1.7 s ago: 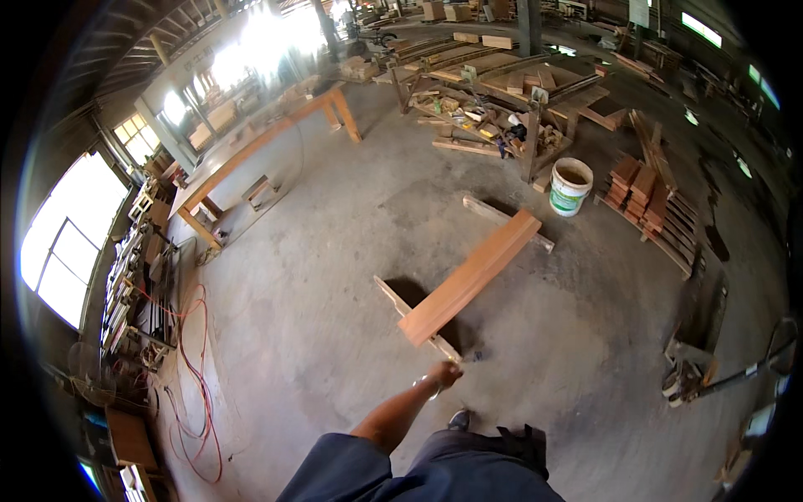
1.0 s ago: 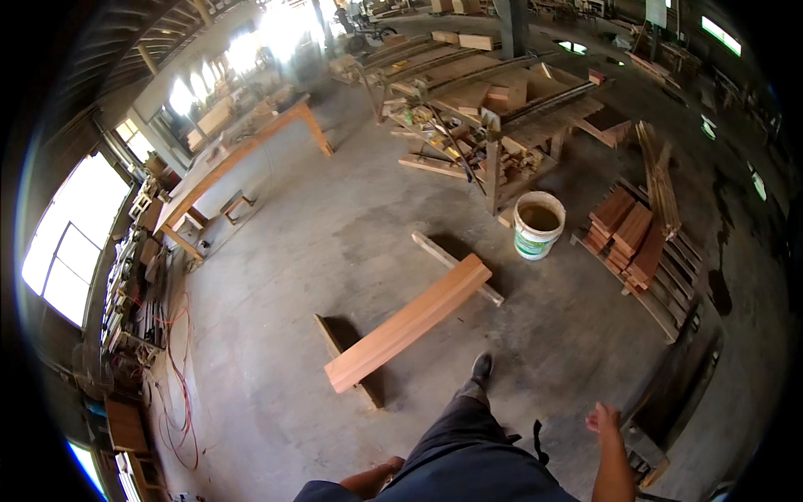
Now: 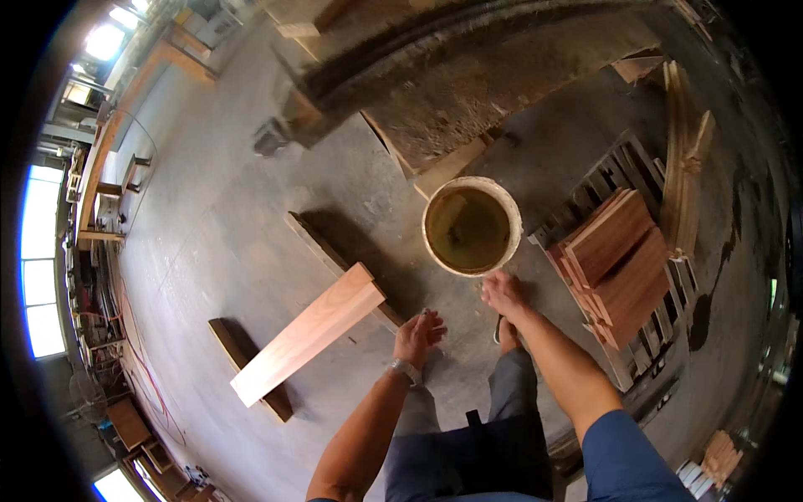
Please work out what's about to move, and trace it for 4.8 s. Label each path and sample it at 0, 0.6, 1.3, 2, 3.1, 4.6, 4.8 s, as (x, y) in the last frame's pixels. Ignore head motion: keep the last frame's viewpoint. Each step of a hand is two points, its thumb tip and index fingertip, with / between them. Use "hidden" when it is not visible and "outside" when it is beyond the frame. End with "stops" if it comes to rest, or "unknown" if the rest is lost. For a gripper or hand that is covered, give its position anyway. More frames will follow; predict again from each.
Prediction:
left hand: (426, 307)/(437, 313) (438, 249)/(452, 256) (455, 229)/(462, 234) (483, 264)/(485, 253) (450, 238)/(459, 244) (480, 249)/(484, 237) (456, 218)/(461, 217)
right hand: (483, 278)/(482, 287) (476, 229)/(482, 228) (456, 247)/(447, 247) (461, 238)/(461, 241) (467, 232)/(462, 236) (472, 223)/(460, 227) (474, 226)/(452, 233)

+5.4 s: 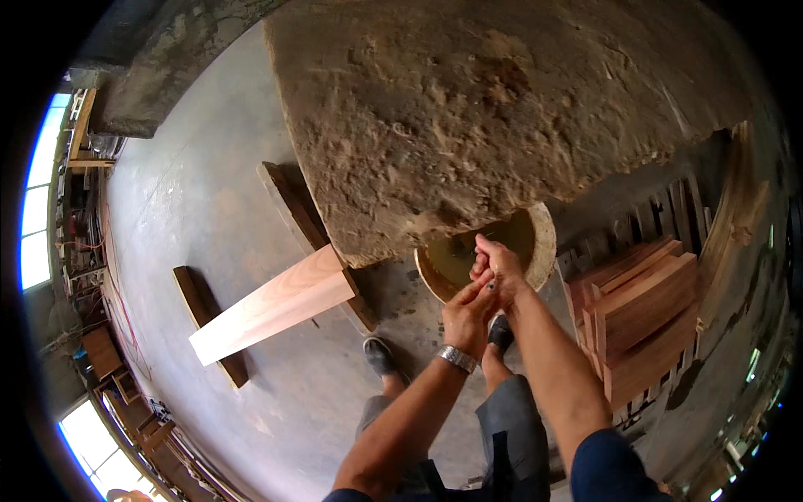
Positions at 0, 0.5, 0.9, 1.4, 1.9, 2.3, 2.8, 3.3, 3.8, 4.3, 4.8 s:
left hand: (480, 281)/(484, 272) (453, 248)/(475, 254) (475, 251)/(473, 257) (496, 334)/(512, 316) (470, 423)/(478, 410) outside outside outside outside outside outside
right hand: (480, 237)/(479, 251) (488, 241)/(481, 256) (455, 295)/(459, 277) (503, 347)/(496, 296) (420, 403)/(414, 406) outside outside outside (210, 491)/(204, 479) (191, 496)/(202, 486) (171, 450)/(178, 446)

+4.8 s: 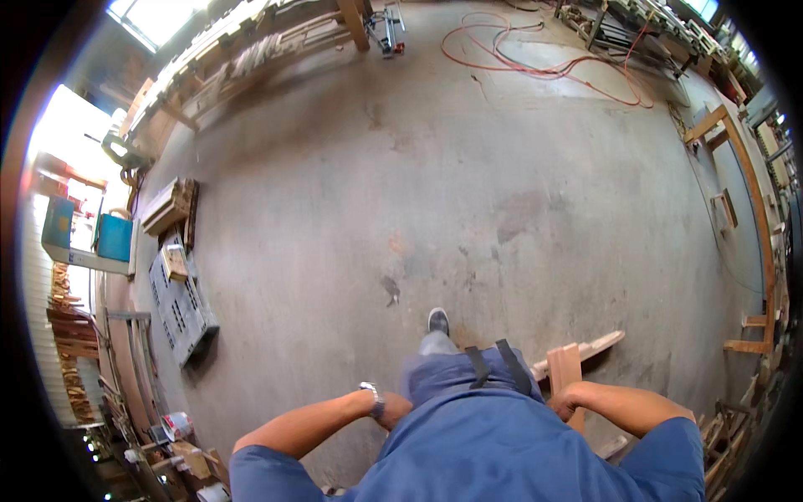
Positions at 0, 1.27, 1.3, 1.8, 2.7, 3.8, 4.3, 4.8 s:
left hand: (401, 433)/(401, 426) (471, 90)/(466, 96) (476, 84)/(470, 89) (487, 33)/(481, 43) outside outside outside outside
right hand: (555, 434)/(549, 432) (568, 120)/(577, 131) (565, 113)/(574, 124) (534, 33)/(535, 38) outside outside outside outside

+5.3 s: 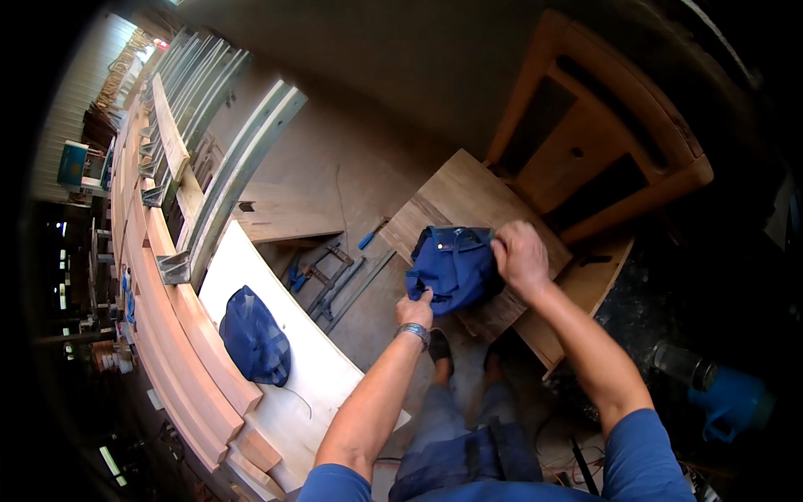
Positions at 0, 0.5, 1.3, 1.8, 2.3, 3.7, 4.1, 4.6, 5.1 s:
blue fabric bag with shiny gold-green panel: (454, 267) (445, 275) (460, 281) (463, 284) (456, 281) (456, 284) (467, 292) (478, 289) (474, 287)
left hand: (429, 289)/(423, 292) (434, 277)/(413, 264) (474, 284)/(453, 275) (465, 302)/(444, 298) (498, 276)/(491, 270) (503, 279)/(506, 273) (464, 263)/(470, 254) (460, 250)/(458, 244) (494, 292)/(490, 282)
right hand: (492, 247)/(497, 245) (487, 281)/(484, 277) (500, 291)/(499, 293) (504, 282)/(511, 279) (511, 279)/(512, 284) (512, 290)/(513, 293) (520, 285)/(520, 288) (529, 283)/(530, 283) (523, 269)/(527, 272)

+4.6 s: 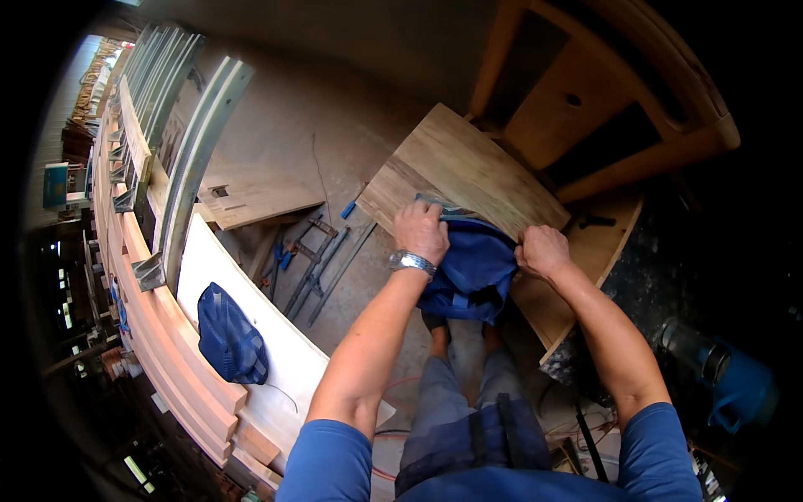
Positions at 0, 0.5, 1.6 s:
blue fabric bag with shiny gold-green panel: (464, 261) (460, 258) (503, 285)
left hand: (441, 218)/(438, 211) (483, 262)/(478, 251) (424, 350)/(439, 339)
right hand: (522, 250)/(524, 250) (514, 235)/(520, 238) (521, 317)/(466, 356)

